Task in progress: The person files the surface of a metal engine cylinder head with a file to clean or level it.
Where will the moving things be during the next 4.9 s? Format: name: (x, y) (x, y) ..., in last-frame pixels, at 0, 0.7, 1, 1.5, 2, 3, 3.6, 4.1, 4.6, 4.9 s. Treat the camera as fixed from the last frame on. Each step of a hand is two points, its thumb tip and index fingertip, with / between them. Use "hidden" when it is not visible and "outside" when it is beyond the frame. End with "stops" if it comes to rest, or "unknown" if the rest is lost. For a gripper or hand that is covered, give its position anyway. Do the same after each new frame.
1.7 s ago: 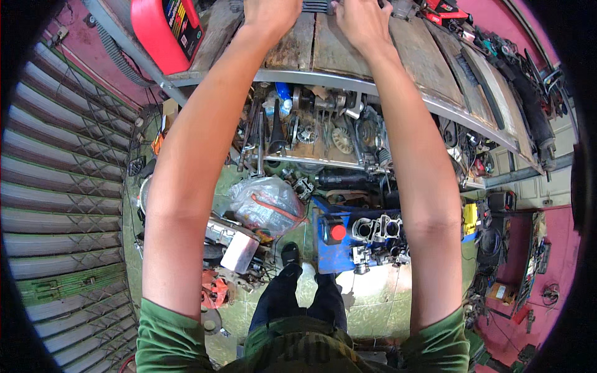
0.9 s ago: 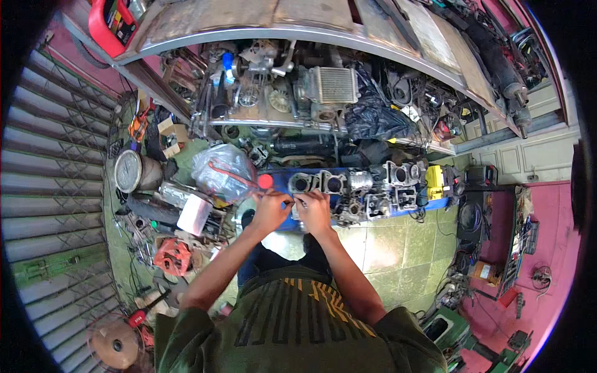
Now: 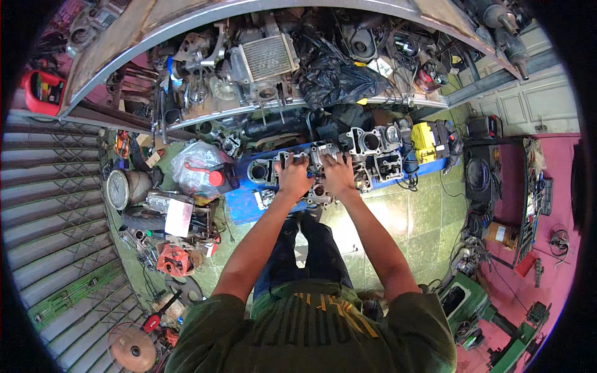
silver finned cylinder head: (325, 154) (326, 154) (325, 156) (324, 154) (321, 150) (320, 139) (317, 141) (316, 128) (320, 119) (330, 115)
left hand: (312, 179)/(307, 157) (323, 168)/(319, 150) (324, 170)/(320, 151) (322, 169)/(319, 149) (320, 164)/(315, 145) (320, 153)/(315, 133) (300, 156)/(298, 146) (291, 158)/(298, 148) (320, 137)/(315, 108) (329, 138)/(328, 99)
right hand: (324, 179)/(324, 155) (327, 167)/(325, 149) (328, 169)/(326, 149) (329, 162)/(326, 149) (325, 157)/(321, 144) (324, 147)/(321, 131) (326, 148)/(321, 133) (325, 136)/(322, 119) (328, 129)/(326, 106) (335, 129)/(338, 102)

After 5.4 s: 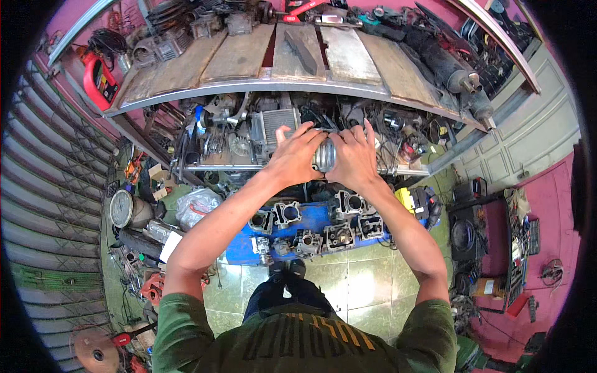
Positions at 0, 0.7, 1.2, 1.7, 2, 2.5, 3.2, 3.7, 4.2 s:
silver finned cylinder head: (324, 155) (262, 88) (217, 46) (225, 40) (226, 42) (227, 46) stops
long dark wire brush: (301, 51) (301, 51) (301, 51) (301, 51) (301, 51) (301, 51) (300, 43) (306, 46) (265, 22)
left hand: (319, 173)/(325, 134) (258, 115)/(261, 66) (209, 62)/(213, 22) (221, 59)/(221, 25) (224, 62)/(219, 28) (229, 69)/(216, 39) (227, 71)/(223, 47) (226, 72)/(220, 48) (224, 72)/(202, 29)
right hand: (333, 170)/(333, 138) (282, 111)/(273, 64) (228, 62)/(226, 21) (236, 52)/(230, 23) (238, 57)/(231, 30) (239, 69)/(232, 53) (303, 51)/(316, 39) (312, 65)/(314, 52) (270, 59)/(277, 38)

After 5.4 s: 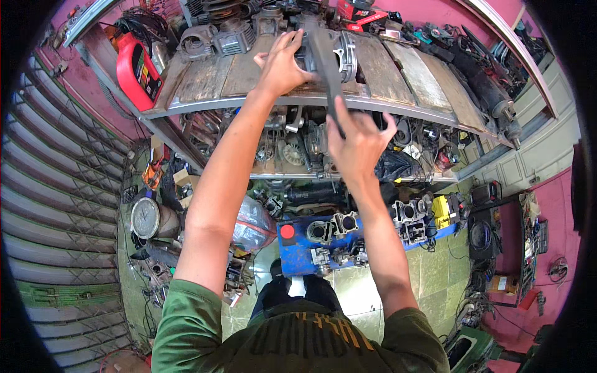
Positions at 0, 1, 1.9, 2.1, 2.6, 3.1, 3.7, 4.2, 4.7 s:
long dark wire brush: (328, 75) (319, 48) (338, 57) (340, 86) (373, 63) (372, 54) (349, 65) (367, 74) (370, 75)
left hand: (319, 80)/(300, 30) (322, 79)/(293, 33) (321, 79)/(299, 28) (319, 79)/(297, 29) (319, 79)/(298, 30) (321, 81)/(298, 28) (319, 80)/(296, 30) (327, 53)/(308, 17) (327, 57)/(320, 32)
right hand: (330, 119)/(336, 98) (325, 91)/(327, 68) (344, 106)/(349, 84) (343, 126)/(349, 107) (361, 106)/(371, 88) (363, 95)/(376, 79) (344, 117)/(351, 95) (361, 115)/(372, 96) (363, 115)/(373, 95)

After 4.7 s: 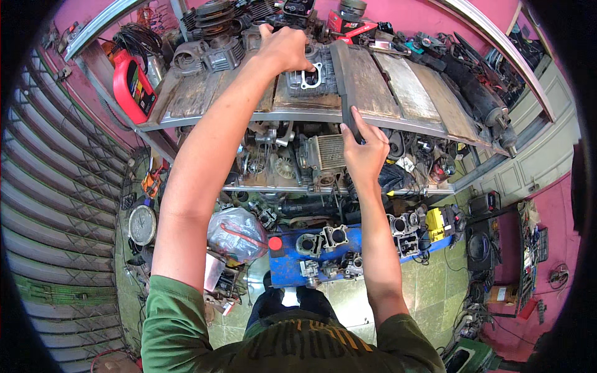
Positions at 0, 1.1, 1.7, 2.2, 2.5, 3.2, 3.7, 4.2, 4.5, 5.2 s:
long dark wire brush: (346, 89) (342, 67) (347, 74) (348, 76) (349, 77) (351, 84) (354, 96) (343, 97) (327, 93) (310, 95)
left hand: (309, 72)/(304, 46) (310, 92)/(313, 69) (310, 79)/(292, 57) (312, 78)/(279, 54) (297, 72)/(281, 49) (308, 84)/(290, 45) (305, 100)/(292, 47) (299, 110)/(299, 50) (291, 110)/(280, 48) (297, 110)/(274, 54)
right hand: (343, 128)/(353, 108) (339, 106)/(348, 87) (341, 114)/(351, 95) (342, 116)/(352, 98) (342, 118)/(352, 99) (346, 126)/(357, 106) (346, 140)/(357, 119) (336, 140)/(347, 121) (325, 136)/(333, 114) (314, 146)/(319, 122)

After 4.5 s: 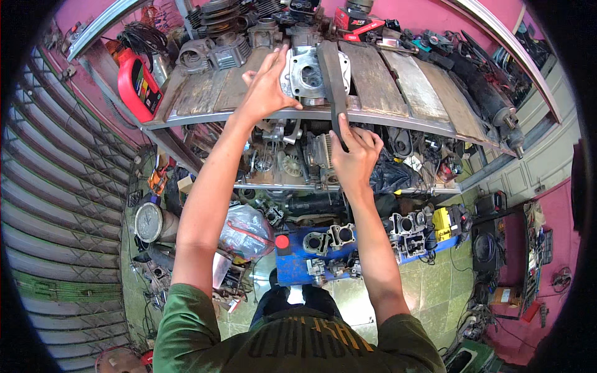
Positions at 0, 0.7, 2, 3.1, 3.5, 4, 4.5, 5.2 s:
long dark wire brush: (335, 91) (317, 93) (335, 78) (363, 92) (375, 109) (370, 112) (330, 106) (344, 106)
left hand: (298, 108)/(286, 46) (304, 109)/(281, 51) (306, 103)/(285, 49) (305, 105)/(282, 50) (303, 104)/(280, 50) (304, 105)/(280, 51) (307, 95)/(285, 49) (321, 45)/(309, 41)
right hand: (333, 135)/(340, 113) (322, 145)/(326, 121) (338, 128)/(343, 107) (353, 137)/(365, 120) (358, 142)/(373, 127) (354, 142)/(367, 129) (327, 152)/(334, 132) (347, 151)/(353, 132)

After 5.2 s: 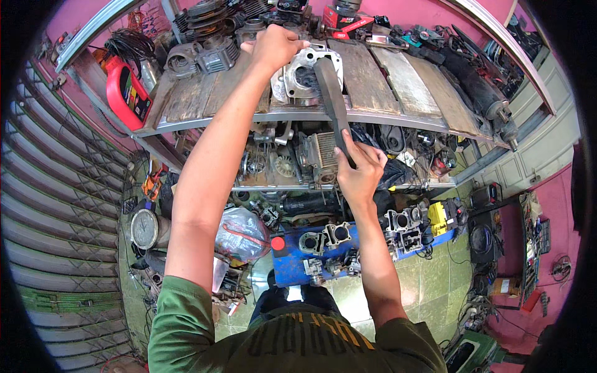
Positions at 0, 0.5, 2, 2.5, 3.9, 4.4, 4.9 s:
long dark wire brush: (335, 106) (345, 109) (346, 77) (323, 79) (330, 95) (332, 107) (351, 82)
left hand: (310, 44)/(297, 41) (305, 37)/(298, 34) (294, 89)/(287, 73) (296, 83)/(290, 68) (291, 95)/(286, 79) (289, 100)/(284, 83) (294, 94)/(289, 80)
right hand: (339, 151)/(344, 132) (349, 152)/(356, 133) (343, 124)/(353, 103) (321, 127)/(328, 103) (331, 139)/(336, 119) (332, 152)/(340, 132) (350, 128)/(358, 109)

